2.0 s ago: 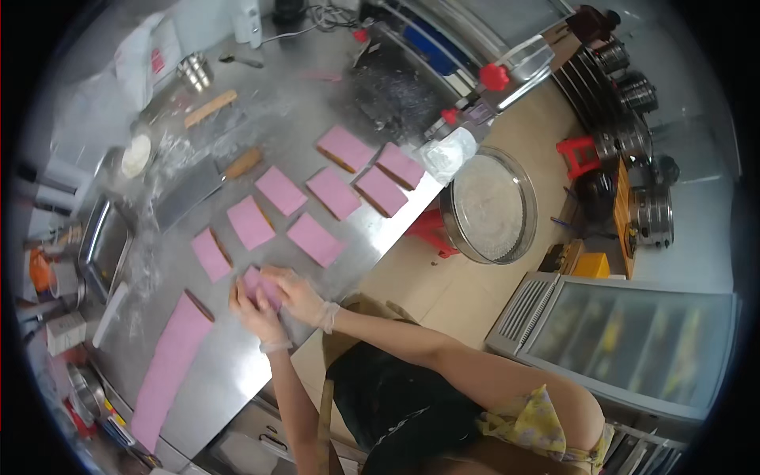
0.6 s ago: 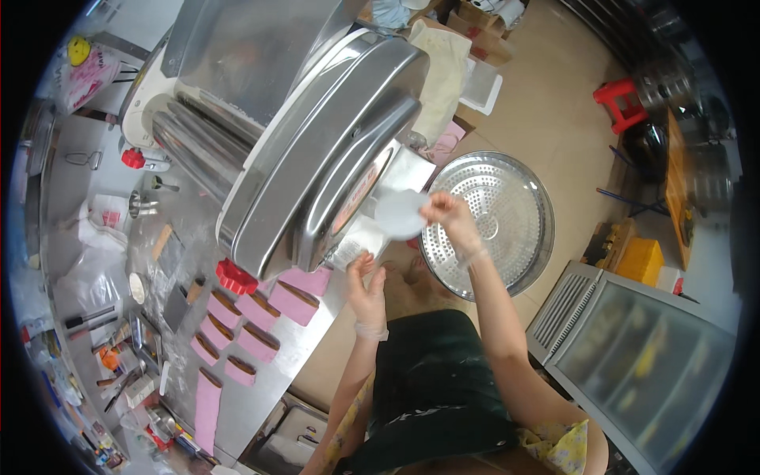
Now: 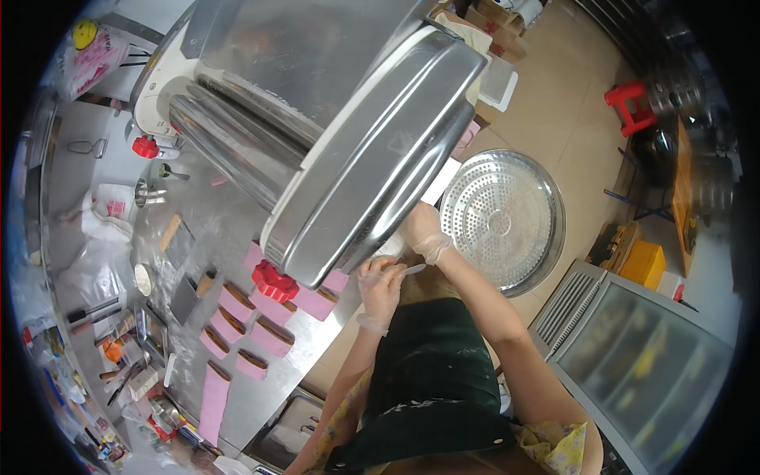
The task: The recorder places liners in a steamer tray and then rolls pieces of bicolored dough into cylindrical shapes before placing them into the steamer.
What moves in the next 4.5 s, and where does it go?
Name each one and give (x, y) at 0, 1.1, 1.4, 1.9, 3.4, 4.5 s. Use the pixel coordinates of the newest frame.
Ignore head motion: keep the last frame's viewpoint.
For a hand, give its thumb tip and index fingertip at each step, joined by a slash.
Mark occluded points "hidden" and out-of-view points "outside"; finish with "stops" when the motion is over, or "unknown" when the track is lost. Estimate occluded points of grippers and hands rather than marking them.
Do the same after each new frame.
stack of white round liners: (410, 271) (408, 262) (407, 261) (494, 240) (469, 216) (466, 218)
left hand: (404, 274)/(404, 267) (396, 267)/(395, 263) (395, 267)/(393, 261) (484, 246)/(481, 237) (463, 224)/(458, 228) (459, 225)/(452, 227)
right hand: (397, 220)/(396, 214) (390, 215)/(390, 212) (398, 202)/(398, 198) (499, 234)/(499, 231) (486, 180)/(489, 179) (495, 183)/(499, 182)

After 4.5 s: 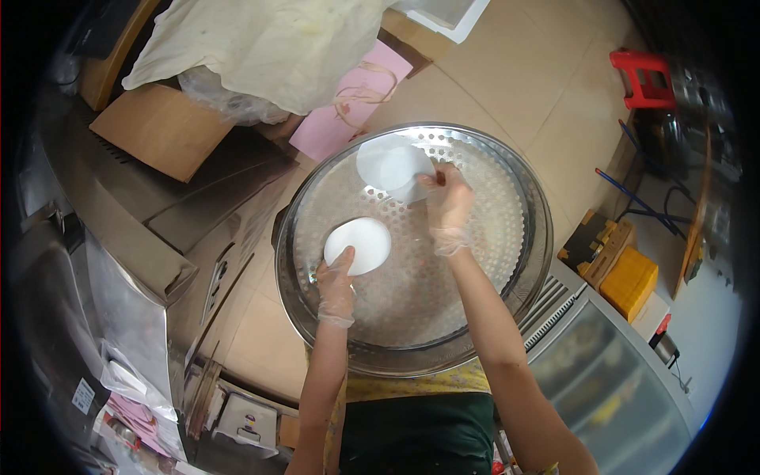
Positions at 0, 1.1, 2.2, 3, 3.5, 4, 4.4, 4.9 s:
stack of white round liners: (357, 246) (400, 243) (389, 239) (426, 240) (429, 249) (436, 262) stops
white round liner: (408, 173) (448, 160) stops
white round liner: hidden hidden hidden (479, 248) (502, 233) stops
left hand: (350, 249)/(344, 244) (396, 246)/(386, 236) (385, 239)/(375, 233) (427, 240)/(411, 233) (429, 250)/(410, 242) (438, 263)/(420, 254) stops
right hand: (422, 175)/(431, 172) (428, 252)/(431, 252) (482, 231)/(487, 228) (472, 256)/(473, 254) (499, 244)/(498, 245) (506, 252)/(502, 253) (466, 282)/(468, 279) (470, 282)/(470, 282)

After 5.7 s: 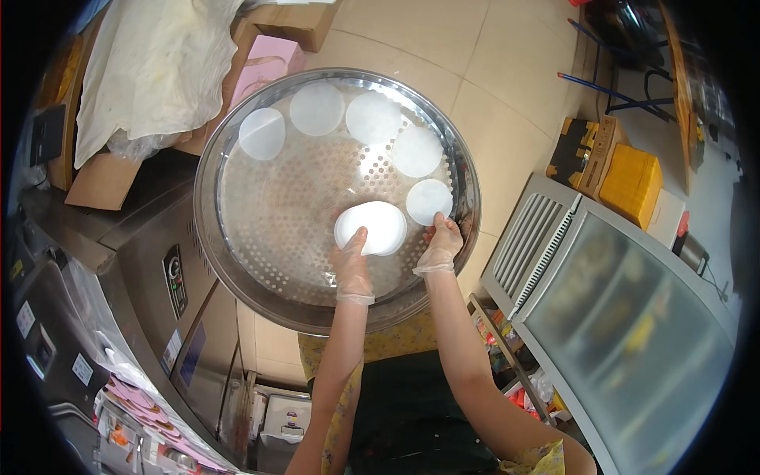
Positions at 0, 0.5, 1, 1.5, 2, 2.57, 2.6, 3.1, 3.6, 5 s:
stack of white round liners: (370, 228) (372, 240) (340, 242) (362, 251) (322, 248) (337, 261) (336, 261) (285, 263) (301, 270) (239, 290)
white round liner: hidden hidden hidden hidden (378, 274) (364, 283) stops
left hand: (365, 228)/(356, 224) (367, 239)/(360, 234) (336, 242)/(332, 241) (357, 251)/(351, 245) (316, 250)/(310, 245) (330, 262)/(326, 257) (328, 263)/(324, 257) (281, 265)/(275, 258) (294, 272)/(290, 266) (234, 295)/(230, 288)
right hand: (438, 213)/(440, 217) (404, 239)/(406, 238) (431, 239)/(434, 235) (401, 245)/(412, 234) (396, 266)/(403, 265) (366, 255)/(372, 251) (365, 256)/(370, 252) (352, 274)/(353, 269) (333, 258)/(335, 251) (281, 215)/(287, 212)

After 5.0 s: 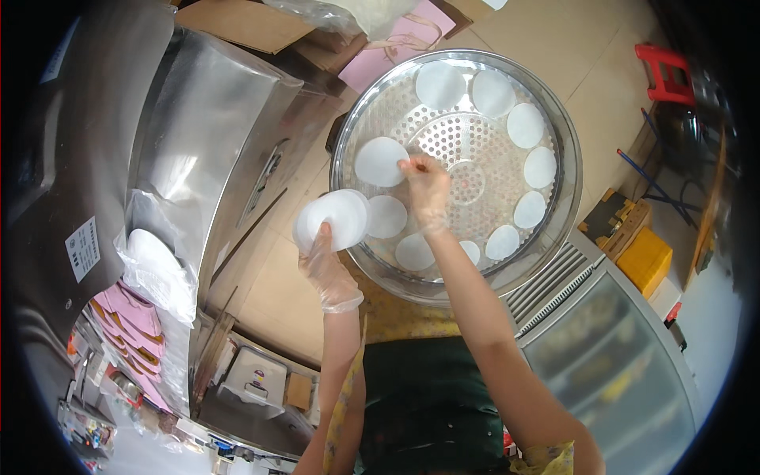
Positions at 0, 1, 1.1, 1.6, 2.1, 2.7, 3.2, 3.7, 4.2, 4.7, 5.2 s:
stack of white round liners: (331, 221) (369, 221) (374, 221) (381, 223) (368, 224) (398, 218) (398, 219) (395, 222) (403, 220) stops
white round liner: (441, 87) (456, 165) (462, 180) stops
white round liner: (493, 93) (493, 93) (493, 93) (490, 94) (435, 95) (442, 96) stops
white round liner: (525, 125) (525, 125) (525, 125) (525, 125) (525, 125) (520, 124) (518, 123) (491, 100) stops
white round liner: (539, 167) (539, 167) (539, 167) (539, 167) (539, 167) (539, 167) (539, 167) (539, 167) (535, 172) (528, 159) (534, 141)
left hand: (327, 224)/(316, 216) (363, 226)/(352, 216) (368, 225)/(357, 215) (376, 227)/(365, 215) (364, 228)/(352, 219) (394, 221)/(382, 211) (392, 221)/(381, 211) (388, 224)/(378, 214) (398, 222)/(384, 212) stops
right hand: (403, 165)/(408, 165) (466, 179)/(467, 182) (469, 191)/(470, 194) (490, 113)/(492, 119) (449, 120)/(453, 127) (510, 133)/(536, 136) (509, 111)/(512, 99) (491, 90)/(488, 81) (536, 151)/(532, 138) (533, 145)/(531, 143) (538, 201)/(531, 182)

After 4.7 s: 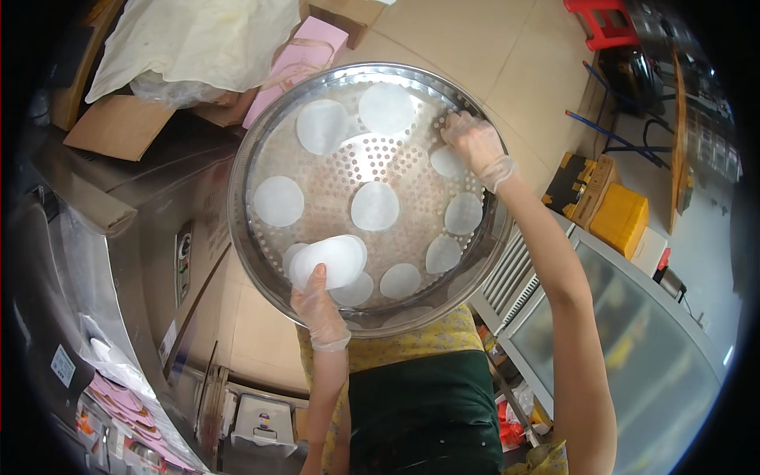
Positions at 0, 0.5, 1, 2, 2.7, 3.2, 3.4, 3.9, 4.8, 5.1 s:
stack of white round liners: (328, 262) (325, 263) (329, 263) (255, 297) (256, 304) (255, 300) (252, 302) (258, 298) (304, 291) (340, 293)
white round liner: (449, 159) (447, 139) stops
white round liner: (463, 213) (463, 213) (462, 203) (441, 210) stops
white round liner: (353, 289) (353, 289) (353, 289) (353, 289) (353, 289) (353, 289) (353, 289) (332, 285) (346, 308) (346, 308)
left hand: (323, 266)/(311, 256) (319, 267)/(308, 257) (324, 266)/(314, 257) (239, 308)/(240, 303) (242, 312)/(237, 305) (241, 310)/(237, 302) (237, 311)/(235, 303) (244, 306)/(240, 299) (293, 297)/(282, 287) (331, 299)/(327, 286)
right hand: (453, 140)/(451, 139) (474, 199)/(460, 181) (461, 178)/(459, 165) (364, 269)/(368, 257) (300, 188)/(311, 190) (310, 250)/(321, 249) (349, 264)/(355, 254) (352, 277)/(353, 272) (409, 265)/(405, 251) (356, 292)/(354, 263)

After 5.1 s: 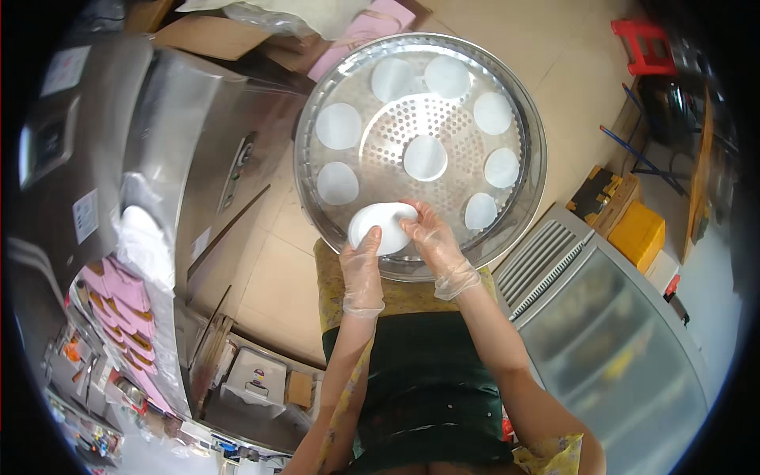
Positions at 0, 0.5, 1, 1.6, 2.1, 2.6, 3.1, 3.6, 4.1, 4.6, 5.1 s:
stack of white round liners: (382, 227) (258, 126) (176, 153) (176, 153) hidden hidden hidden hidden hidden hidden hidden
left hand: (375, 227)/(371, 219) (279, 252)/(297, 240) (244, 316)/(240, 308) (202, 368)/(180, 373) (192, 357)/(173, 355) (195, 361)/(181, 352) (197, 363)/(182, 352) (147, 355)/(133, 353) (149, 349)/(141, 346) (152, 356)/(137, 355) (154, 360)/(139, 355)
right hand: (402, 220)/(400, 202) (277, 119)/(284, 111) (162, 237)/(141, 232) (208, 375)/(190, 373) (183, 360)/(169, 354) (187, 361)/(175, 354) (187, 360)/(176, 354) (141, 346)/(128, 346) (145, 345)/(139, 342) (146, 348)/(138, 345) (155, 349)/(144, 346)

